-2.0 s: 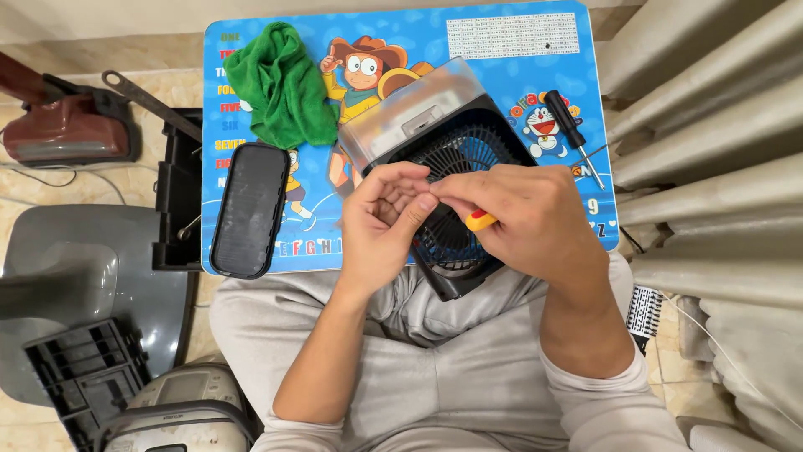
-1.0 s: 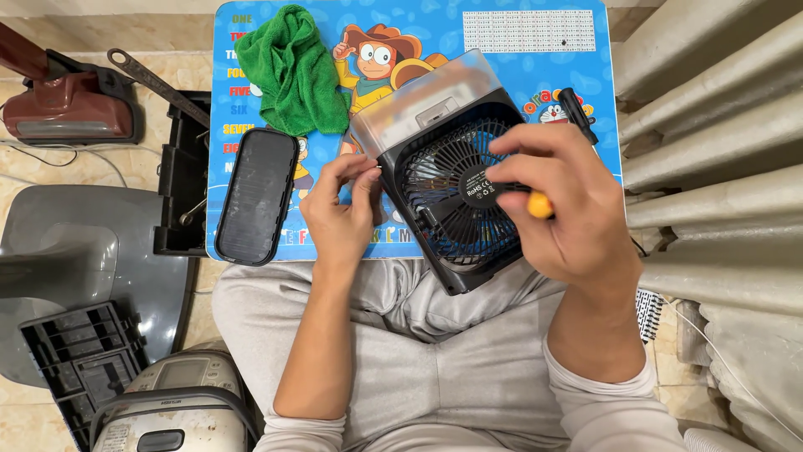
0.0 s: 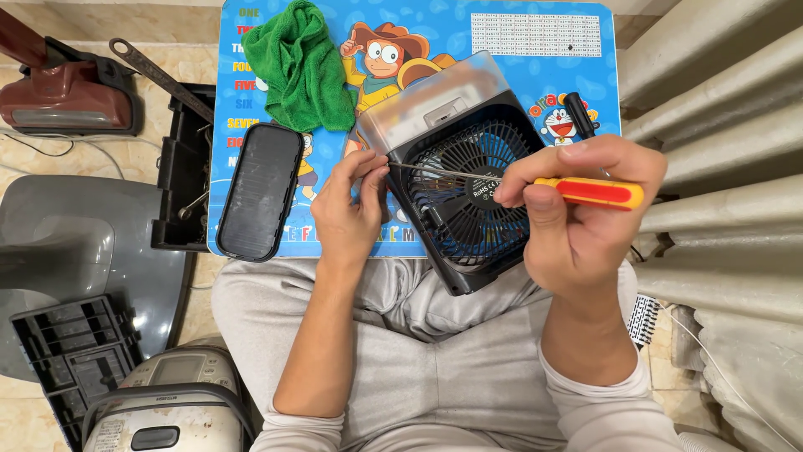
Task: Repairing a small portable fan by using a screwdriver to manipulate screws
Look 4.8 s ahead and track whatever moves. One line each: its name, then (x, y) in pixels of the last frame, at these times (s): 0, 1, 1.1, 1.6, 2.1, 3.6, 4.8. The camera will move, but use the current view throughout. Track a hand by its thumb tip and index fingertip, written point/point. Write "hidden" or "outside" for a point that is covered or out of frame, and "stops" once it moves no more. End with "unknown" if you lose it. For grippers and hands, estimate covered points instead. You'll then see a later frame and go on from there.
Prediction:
yellow and red screwdriver: (552, 187) (545, 193) (542, 192) (421, 125) (430, 112) (405, 99) (401, 99)
right hand: (541, 185)/(576, 165) (529, 193)/(565, 170) (526, 193)/(563, 164) (409, 135)/(403, 78) (414, 125)/(420, 58) (388, 103)/(397, 47) (370, 105)/(393, 58)

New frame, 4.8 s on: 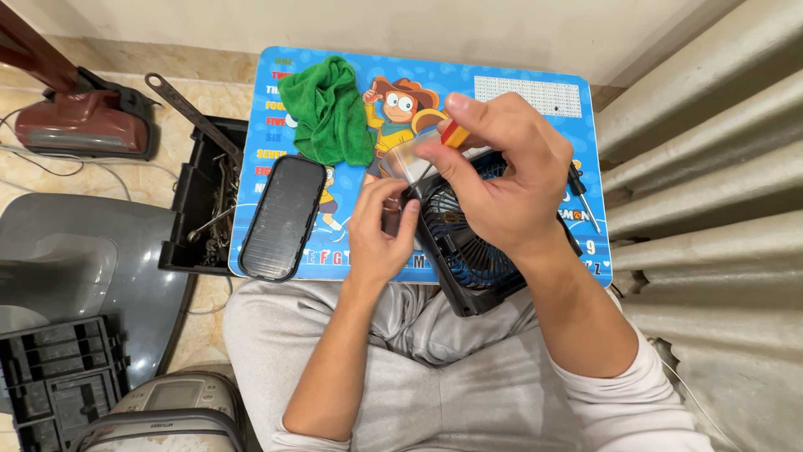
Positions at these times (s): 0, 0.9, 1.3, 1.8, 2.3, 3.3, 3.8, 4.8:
yellow and red screwdriver: (450, 138) (436, 137) (427, 140) (422, 139) (419, 144) (426, 138) (443, 140) (433, 140)
right hand: (420, 141)/(452, 107) (420, 138)/(438, 110) (409, 143)/(428, 118) (412, 151)/(422, 116) (419, 158)/(425, 125) (419, 146)/(432, 113) (420, 141)/(455, 122) (421, 151)/(437, 123)

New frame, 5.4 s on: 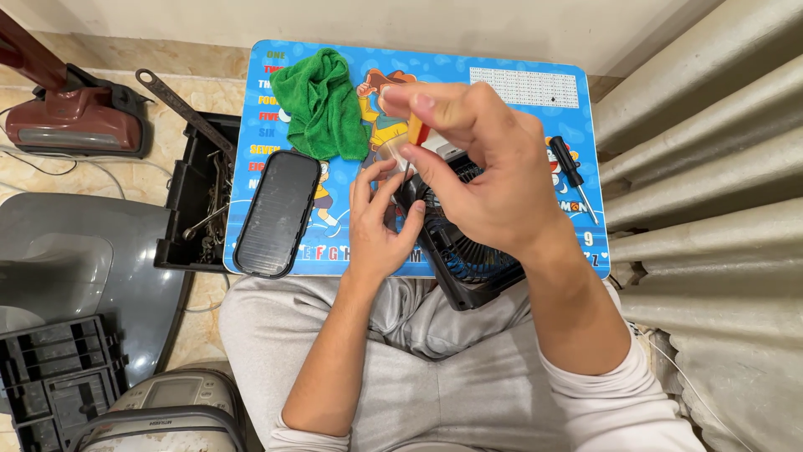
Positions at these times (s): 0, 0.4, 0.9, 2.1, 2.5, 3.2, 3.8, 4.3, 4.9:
yellow and red screwdriver: (417, 133) (419, 133) (429, 127) (429, 130) (425, 130) (419, 134) (416, 125) (430, 127) (435, 124)
right hand: (407, 144)/(422, 114) (413, 146)/(423, 115) (410, 134)/(437, 110) (416, 123)/(420, 104) (408, 139)/(426, 105) (406, 140)/(424, 111) (397, 136)/(418, 102) (403, 126)/(439, 115) (415, 130)/(436, 104)

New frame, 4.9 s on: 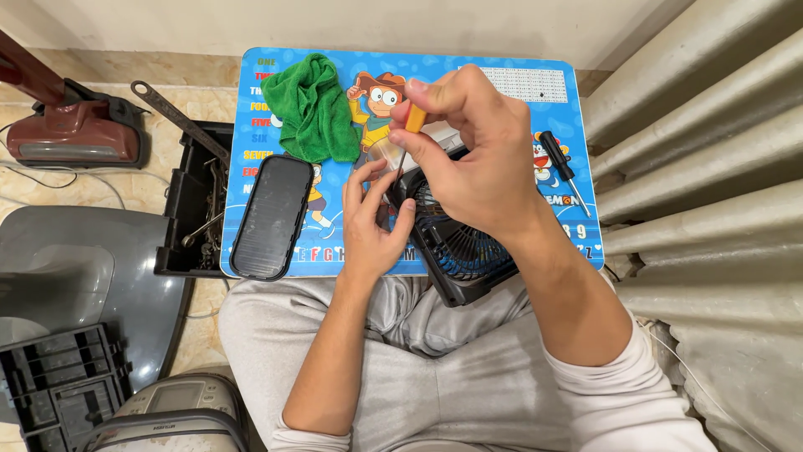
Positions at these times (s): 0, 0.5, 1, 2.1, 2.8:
right hand: (396, 128)/(413, 102) (385, 125)/(415, 109) (399, 143)/(396, 112) (385, 138)/(401, 106) (394, 127)/(410, 103)

